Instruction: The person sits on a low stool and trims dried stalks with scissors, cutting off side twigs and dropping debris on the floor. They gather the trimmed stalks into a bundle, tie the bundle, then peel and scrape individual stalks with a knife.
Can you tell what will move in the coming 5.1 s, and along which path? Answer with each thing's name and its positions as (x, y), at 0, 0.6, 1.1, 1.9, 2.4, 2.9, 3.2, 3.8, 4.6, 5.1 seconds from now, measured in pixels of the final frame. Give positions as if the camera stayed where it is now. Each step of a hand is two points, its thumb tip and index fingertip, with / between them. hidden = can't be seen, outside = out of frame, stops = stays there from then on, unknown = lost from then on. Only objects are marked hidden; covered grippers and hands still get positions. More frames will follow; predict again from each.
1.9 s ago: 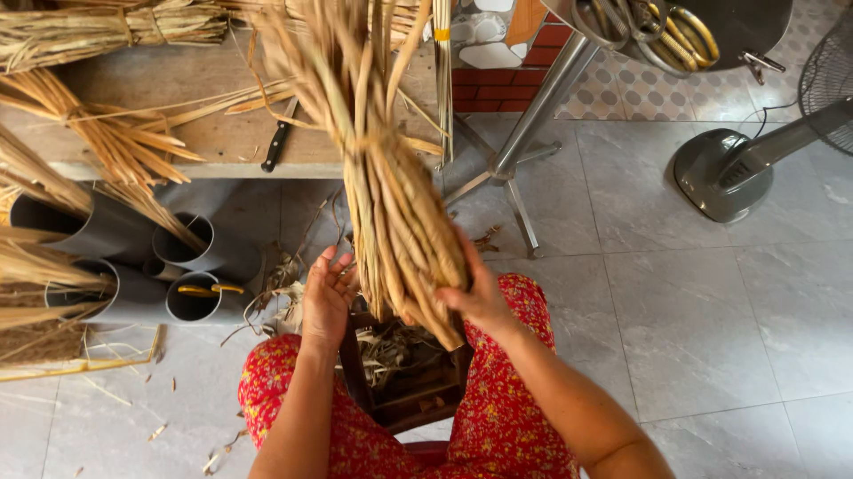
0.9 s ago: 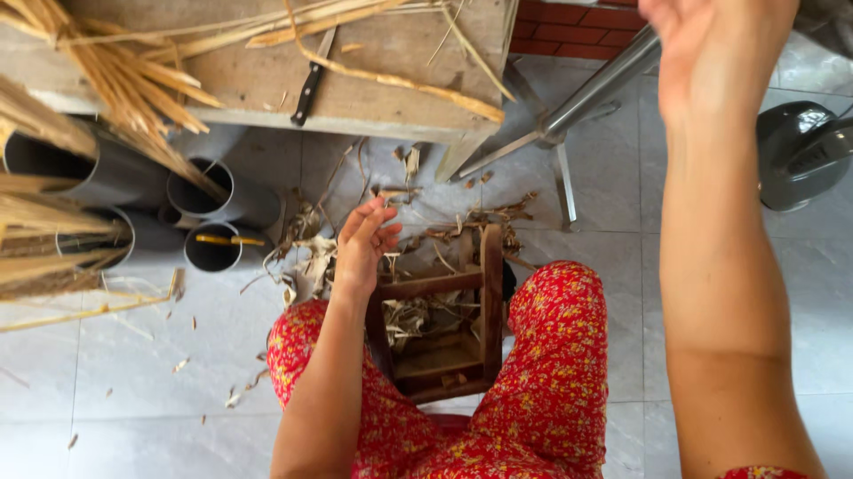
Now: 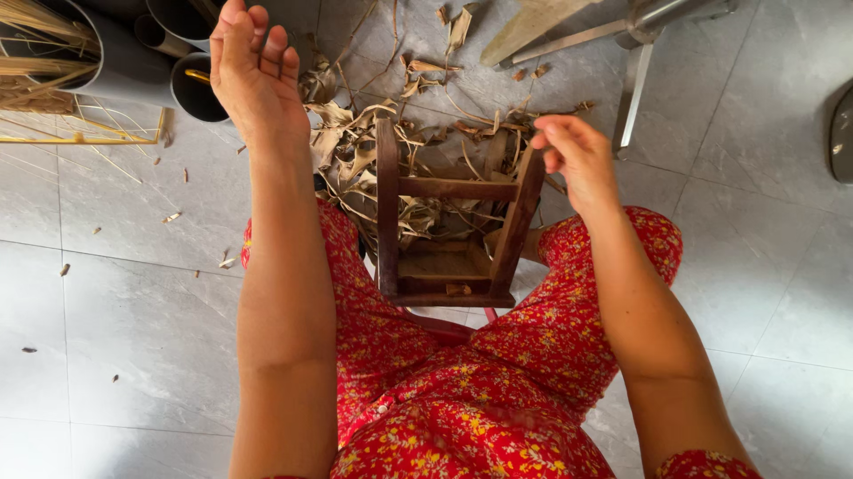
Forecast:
left hand: (230, 18)/(235, 2) (187, 47)/(190, 35) (193, 42)/(196, 26) outside unknown
right hand: (551, 127)/(541, 124) (432, 119)/(424, 119) (460, 119)/(452, 118) (501, 110)/(491, 120) (558, 106)/(550, 123) (531, 127)/(523, 137) (522, 118)/(513, 126) (529, 119)/(519, 126) (522, 144)/(513, 151) (434, 205)/(434, 202)

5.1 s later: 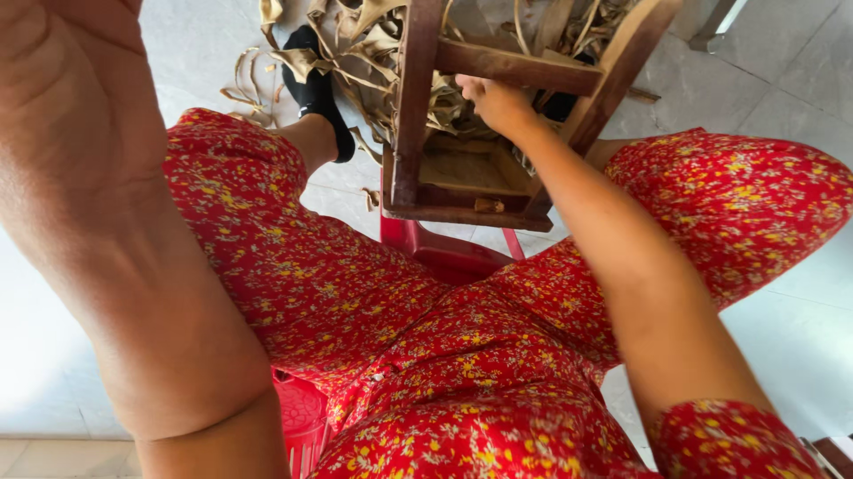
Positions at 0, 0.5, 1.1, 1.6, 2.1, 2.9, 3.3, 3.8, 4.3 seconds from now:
dried leaf scrap: hidden (450, 92) (537, 163) (408, 139) (388, 142) (379, 120) hidden hidden hidden
left hand: outside outside (539, 182)/(564, 150) (402, 126)/(393, 119) (371, 132)/(363, 112) (384, 131)/(384, 135) (334, 112)/(325, 87) (364, 52)/(358, 58) outside
right hand: (461, 80)/(461, 76) (455, 69)/(464, 79) (563, 166)/(574, 170) (514, 151)/(515, 136) (520, 142)/(520, 128) (522, 129)/(519, 117) (524, 132)/(522, 119) (512, 125)/(511, 111) (632, 59)/(630, 34)

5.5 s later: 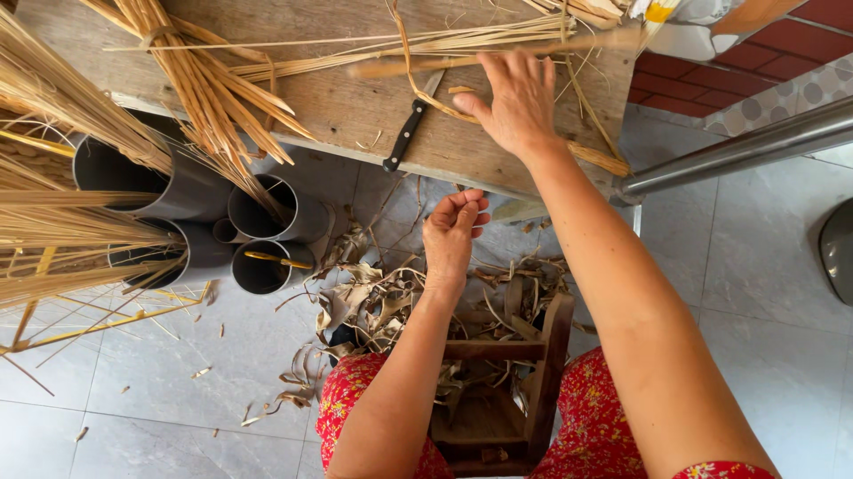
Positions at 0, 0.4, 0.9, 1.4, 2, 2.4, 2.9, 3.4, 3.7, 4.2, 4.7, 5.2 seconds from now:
small bunch of thin pale strips: (400, 48) (400, 48) (400, 48) (400, 48) (417, 43) (476, 13) (545, 22) (423, 76) (387, 115) (359, 140) (369, 128) (396, 152)
long crooked dried stalk: (460, 114) (460, 82) hidden hidden hidden hidden (496, 32) stops
short straight dried stalk: (467, 60) (495, 87) hidden hidden hidden hidden outside stops
single long thin pale strip: hidden hidden hidden hidden hidden hidden hidden hidden hidden (479, 75) (456, 146) (456, 146)
single curved thin pale strip: hidden hidden hidden hidden hidden hidden hidden hidden hidden (507, 76) (487, 95) (487, 95)
left hand: (472, 203)/(479, 196) (473, 204)/(480, 197) (466, 206)/(471, 199) (468, 203)/(475, 195) (472, 204)/(478, 195) (471, 204)/(477, 195) (469, 202)/(475, 193) (455, 183)/(460, 165) (463, 184)/(474, 165) (447, 171)/(459, 158) (448, 167)/(466, 151) (457, 169)/(472, 149)
right hand: (457, 104)/(482, 53) (459, 102)/(479, 70) unknown

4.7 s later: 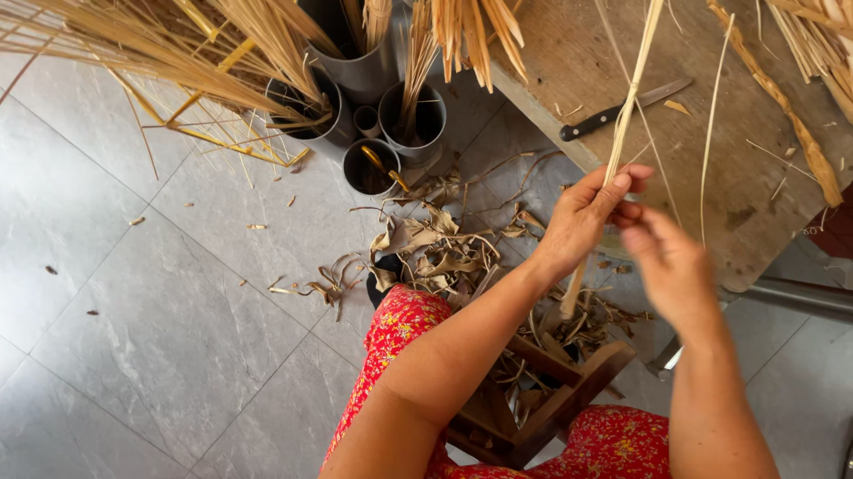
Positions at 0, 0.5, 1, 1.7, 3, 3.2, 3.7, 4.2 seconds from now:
small bunch of thin pale strips: (630, 106) (633, 140) (624, 136) (533, 66) outside (638, 10) (591, 61) (726, 72)
single long thin pale strip: (642, 117) (642, 117) (642, 117) (642, 117) (692, 11) (777, 16) outside outside
left hand: (624, 178)/(646, 172) (637, 185)/(655, 174) (611, 194)/(621, 187) (554, 164)/(573, 170) (588, 173)/(602, 161) (585, 167)/(599, 155) (593, 182)/(610, 169) (569, 177)/(577, 162)
right hand: (638, 223)/(644, 202) (620, 268)/(598, 270) (607, 271)/(582, 278) (639, 221)/(668, 205) (672, 210)/(659, 203) (729, 201)/(738, 183) (567, 254)/(552, 246) (718, 226)/(703, 211)

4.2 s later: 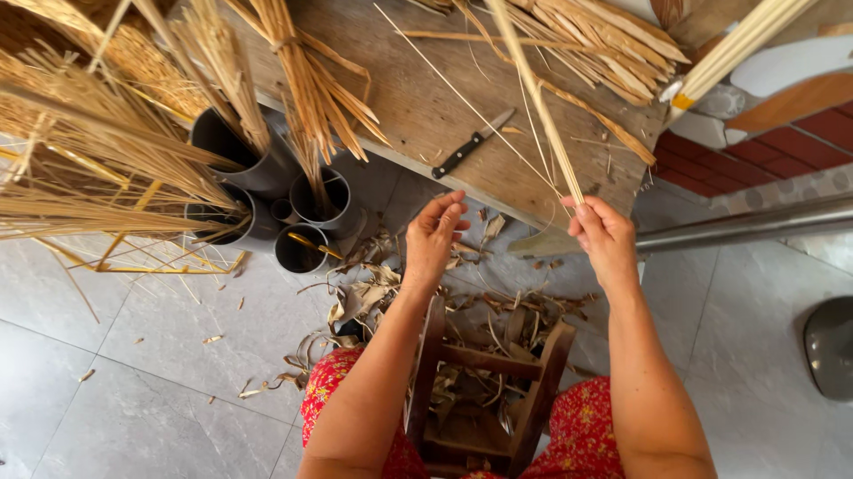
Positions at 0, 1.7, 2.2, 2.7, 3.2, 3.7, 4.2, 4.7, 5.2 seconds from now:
black-handled knife: (473, 144) (473, 144) (473, 144) (473, 144) (473, 144) (473, 144) (468, 178) (485, 202) (661, 446)
small bunch of thin pale strips: (536, 100) (512, 127) (512, 127) (512, 127) (512, 127) (512, 127) (512, 127) (512, 127) hidden
thicker bunch of long pale strips: hidden hidden hidden hidden (530, 266) (444, 209) (423, 191) (427, 199) (411, 355)
left hand: (456, 207)/(461, 194) (439, 230)/(439, 223) (430, 214)/(432, 208) (450, 195)/(458, 182) (472, 270)/(522, 245) (440, 244)/(468, 252) (428, 230)/(449, 240) (425, 234)/(450, 241) (410, 341)/(432, 352)

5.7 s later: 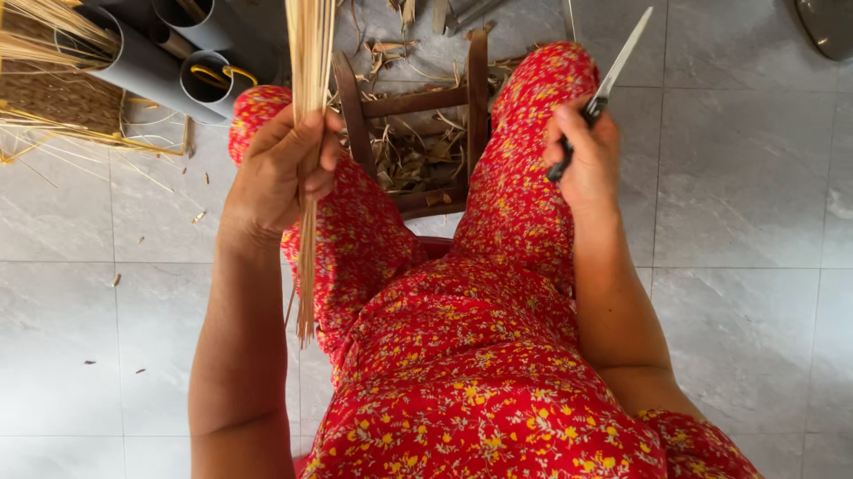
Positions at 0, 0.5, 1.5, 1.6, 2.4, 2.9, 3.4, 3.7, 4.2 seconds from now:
black-handled knife: (600, 97) (429, 217) hidden hidden (539, 104) (429, 165) (468, 163) (475, 170) (475, 173)
small dark wooden stool: (416, 133) (415, 136) (412, 111) (418, 111) (460, 129) stops
thicker bunch of long pale strips: (309, 106) (265, 143) (237, 161) (240, 158) (307, 109) (365, 113) (360, 144) (398, 146) (411, 176)
left hand: (309, 110)/(332, 124) (278, 160)/(294, 154) (244, 176)/(257, 163) (249, 171)/(262, 158) (312, 110)/(341, 101) (369, 139)/(387, 138) (364, 172)/(375, 174) (404, 159)/(414, 164) (416, 186)/(420, 195)
right hand: (559, 112)/(561, 114) (438, 229)/(434, 196) (480, 101)/(475, 107) (484, 107)/(480, 114) (515, 101)/(509, 94) (431, 182)/(438, 160) (454, 159)/(453, 160) (473, 148)/(463, 145) (463, 150)/(459, 154)

